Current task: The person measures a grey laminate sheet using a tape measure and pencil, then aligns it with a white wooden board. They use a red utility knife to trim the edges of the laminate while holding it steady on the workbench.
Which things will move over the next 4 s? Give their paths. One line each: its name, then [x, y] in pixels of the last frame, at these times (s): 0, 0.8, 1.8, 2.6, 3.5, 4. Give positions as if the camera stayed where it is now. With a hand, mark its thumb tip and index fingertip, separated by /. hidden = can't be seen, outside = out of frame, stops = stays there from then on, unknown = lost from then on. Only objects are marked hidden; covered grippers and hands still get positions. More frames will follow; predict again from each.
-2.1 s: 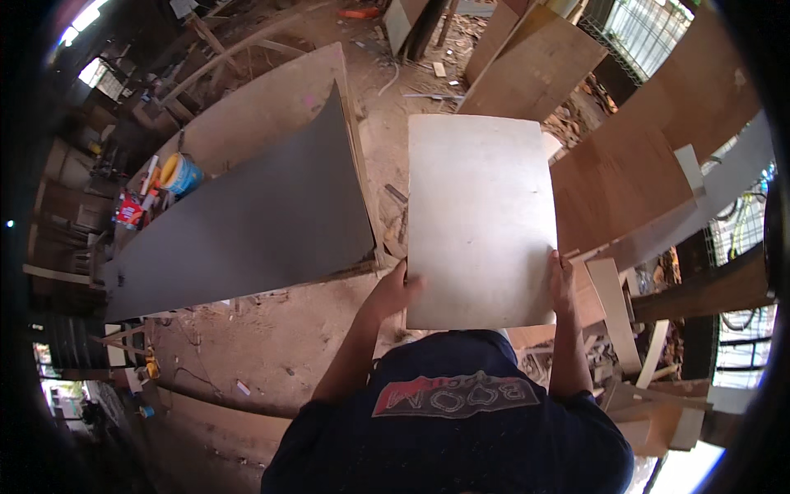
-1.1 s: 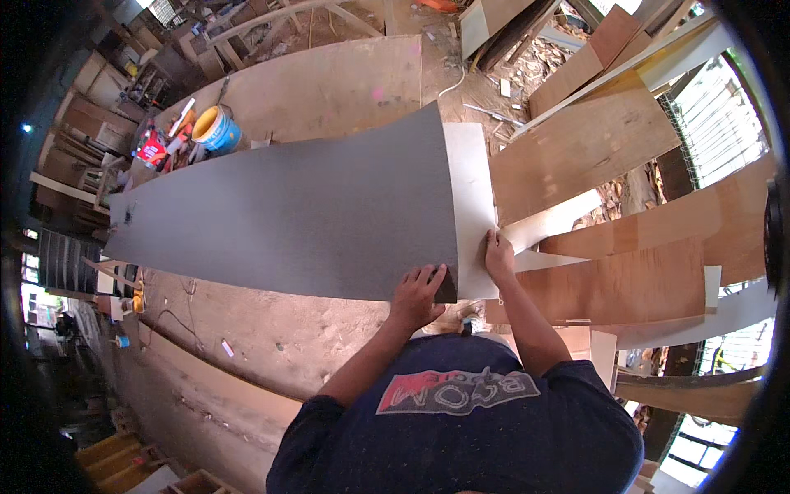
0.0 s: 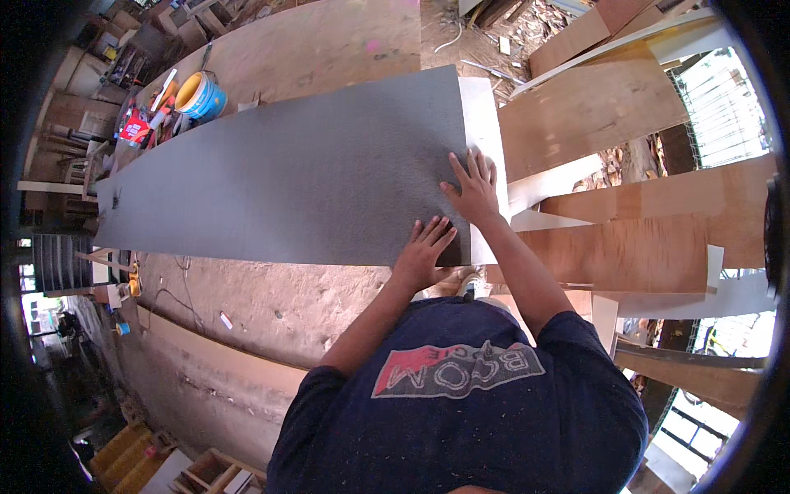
white wooden board: [485, 138] [468, 182] [480, 153] [475, 195] stops
grey laminate sheet: [296, 183] [286, 182] [279, 178] [276, 177] [309, 187] [314, 185]
left hand: [450, 269]/[454, 229] [437, 275]/[431, 225] [451, 270]/[449, 232] [450, 275]/[447, 233] [463, 278]/[448, 242] [471, 257]/[446, 234]
right hand: [445, 185]/[453, 154] [498, 201]/[510, 184] [415, 140]/[422, 112] [426, 97]/[429, 82] stops

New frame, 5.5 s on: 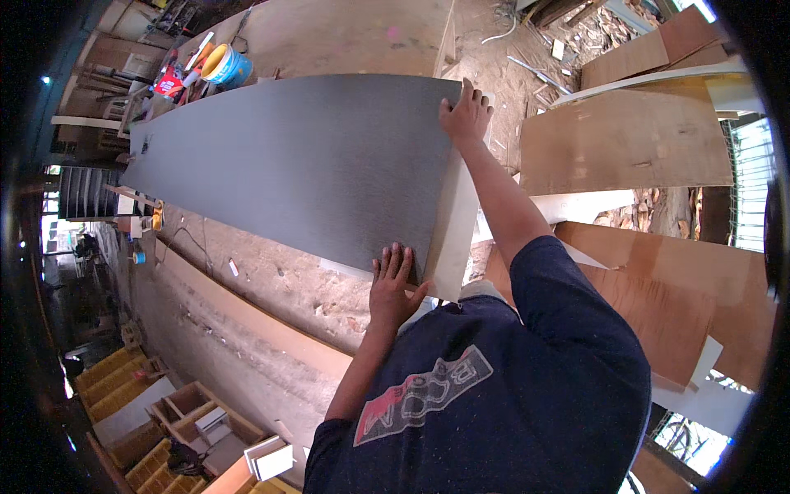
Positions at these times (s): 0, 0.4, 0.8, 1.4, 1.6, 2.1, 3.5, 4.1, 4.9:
white wooden board: [458, 222] [462, 204] [462, 204] [456, 219] [431, 207] stops
grey laminate sheet: [302, 161] [299, 161] [296, 160] [293, 163] [297, 160] [296, 173] [248, 172] stops
left hand: [425, 281]/[405, 248] [415, 286]/[411, 254] [416, 286]/[413, 253] [408, 285]/[410, 255] [400, 280]/[408, 258] [380, 284]/[385, 269] [377, 322]/[377, 315] [498, 393]/[503, 391] [483, 374]/[483, 373]
right hand: [446, 99]/[464, 86] [446, 99]/[457, 79] [449, 98]/[459, 74] [441, 145]/[449, 116] [437, 188]/[442, 158] [411, 217]/[418, 195] [436, 307]/[447, 289] [511, 405]/[524, 389] [498, 390]/[508, 374]

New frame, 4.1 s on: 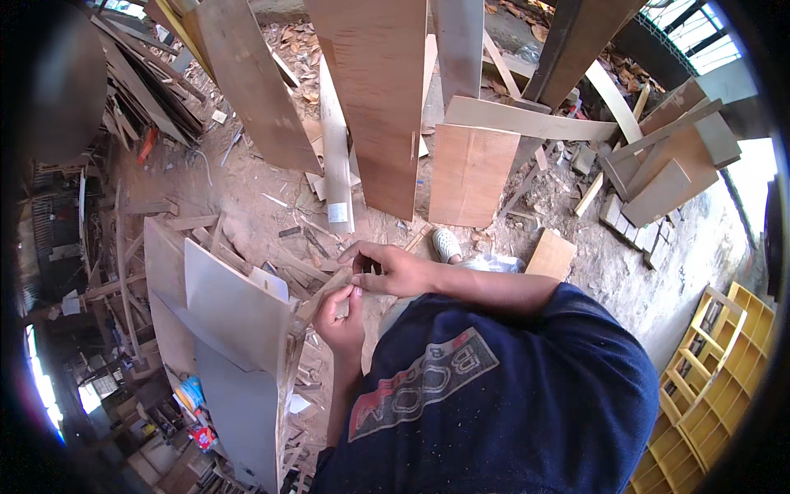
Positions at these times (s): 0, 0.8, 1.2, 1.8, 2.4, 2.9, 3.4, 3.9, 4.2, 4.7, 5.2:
long reddish plywood plank: [377, 99] [377, 99] [377, 99] [382, 85] [247, 165] [177, 345] [233, 396] [232, 399] [238, 397] [241, 389] [213, 394]
left hand: [355, 292]/[348, 288] [369, 289]/[366, 290] [363, 332]/[368, 337] [383, 344]/[380, 346] [355, 331]/[342, 324] [290, 387]/[291, 376] [265, 454]/[259, 438] [260, 449]/[249, 430] [255, 437]/[244, 421] [248, 437]/[236, 421] [283, 436]/[282, 427]
right hand: [359, 284]/[345, 264] [383, 277]/[371, 262] [395, 210]/[389, 201] [392, 77]/[402, 76] [260, 125]/[262, 92] [138, 450]/[90, 401] [279, 359]/[265, 320] [282, 364]/[271, 358] [289, 408]/[276, 401] [304, 392]/[296, 375] [237, 414]/[246, 400]

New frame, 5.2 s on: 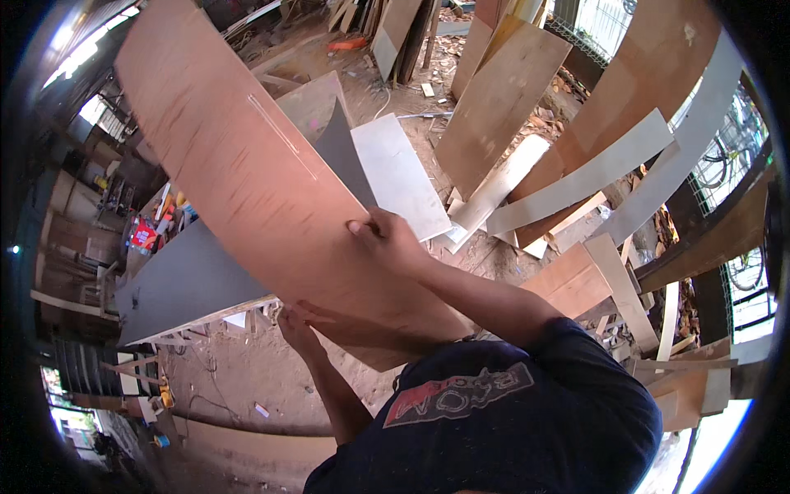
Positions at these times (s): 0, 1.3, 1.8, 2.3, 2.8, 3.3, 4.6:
white wooden board: [399, 175] [399, 175] [399, 175] [398, 161] [381, 155] [373, 147] [335, 88]
long reddish plywood plank: [278, 204] [345, 230] [324, 232] [327, 173] [320, 167] [316, 170] [291, 118]
left hand: [284, 307]/[287, 301] [320, 293]/[317, 302] [332, 291]/[311, 287] [380, 165]/[357, 160] [353, 174]/[347, 174] [364, 173]/[360, 172] [343, 66]/[329, 84]
right hand: [354, 228]/[367, 232] [392, 269]/[404, 283] [452, 269]/[454, 274] [429, 181]/[423, 160] [422, 207]/[409, 175] [404, 203]/[392, 175] [400, 68]/[402, 70]

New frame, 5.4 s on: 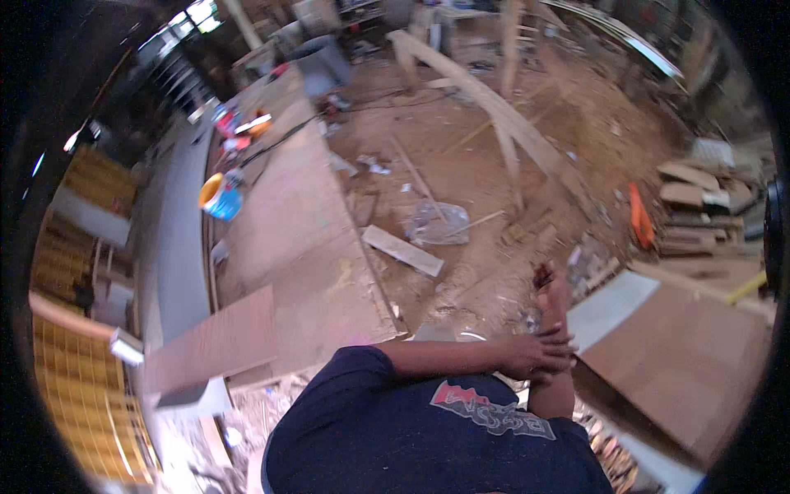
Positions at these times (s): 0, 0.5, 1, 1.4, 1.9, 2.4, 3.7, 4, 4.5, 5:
thin flat wooden stick: hidden hidden hidden hidden hidden hidden [255, 137] [250, 136] [252, 106] hidden
left hand: [545, 380]/[569, 360] [544, 225]/[539, 195] [545, 209]/[550, 186] [538, 156]/[527, 131] [465, 104]/[462, 95] [370, 114]/[368, 115] [260, 135]/[265, 136] [261, 132]/[266, 133] [258, 101]/[252, 104] [331, 47]/[330, 48]
right hand: [547, 266]/[543, 267] [530, 201]/[520, 195] [551, 163]/[548, 164] [514, 143]/[512, 145] [436, 92]/[437, 95] [397, 81]/[397, 83] [320, 82]/[320, 84] [308, 87]/[309, 89] [326, 76]/[326, 78] [342, 43]/[343, 43]

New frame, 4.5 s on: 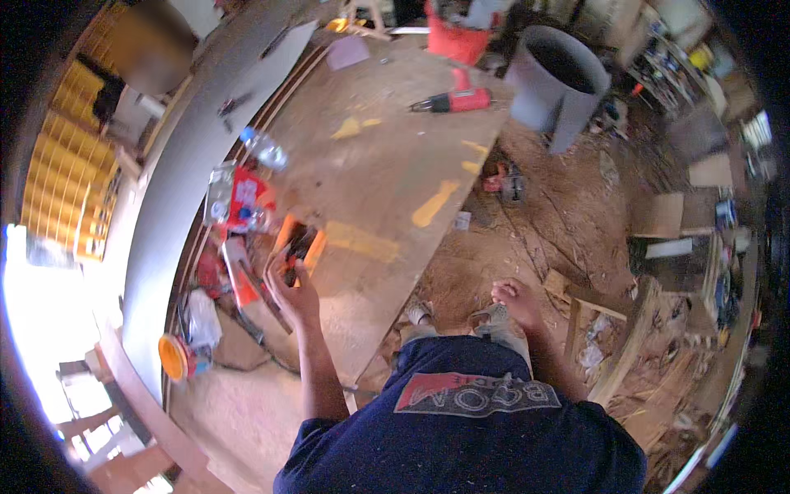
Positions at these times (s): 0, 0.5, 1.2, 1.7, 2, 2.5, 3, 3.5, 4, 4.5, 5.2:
left hand: [301, 262]/[286, 256] [581, 269]/[580, 261] [653, 228]/[649, 230] [676, 192]/[672, 194] [693, 201]/[690, 200] [719, 238]/[718, 238] [730, 278]/[729, 278] [730, 291]/[729, 290] [732, 311]/[729, 310] [734, 306]/[730, 306] [718, 237]/[717, 238]
right hand: [499, 291]/[498, 286] [602, 280]/[604, 269] [658, 230]/[663, 228] [681, 196]/[686, 187] [697, 204]/[704, 194] [721, 240]/[725, 246] [734, 280]/[734, 286] [733, 296]/[736, 295] [732, 314]/[736, 304] [734, 307]/[739, 288] [727, 243]/[726, 234]

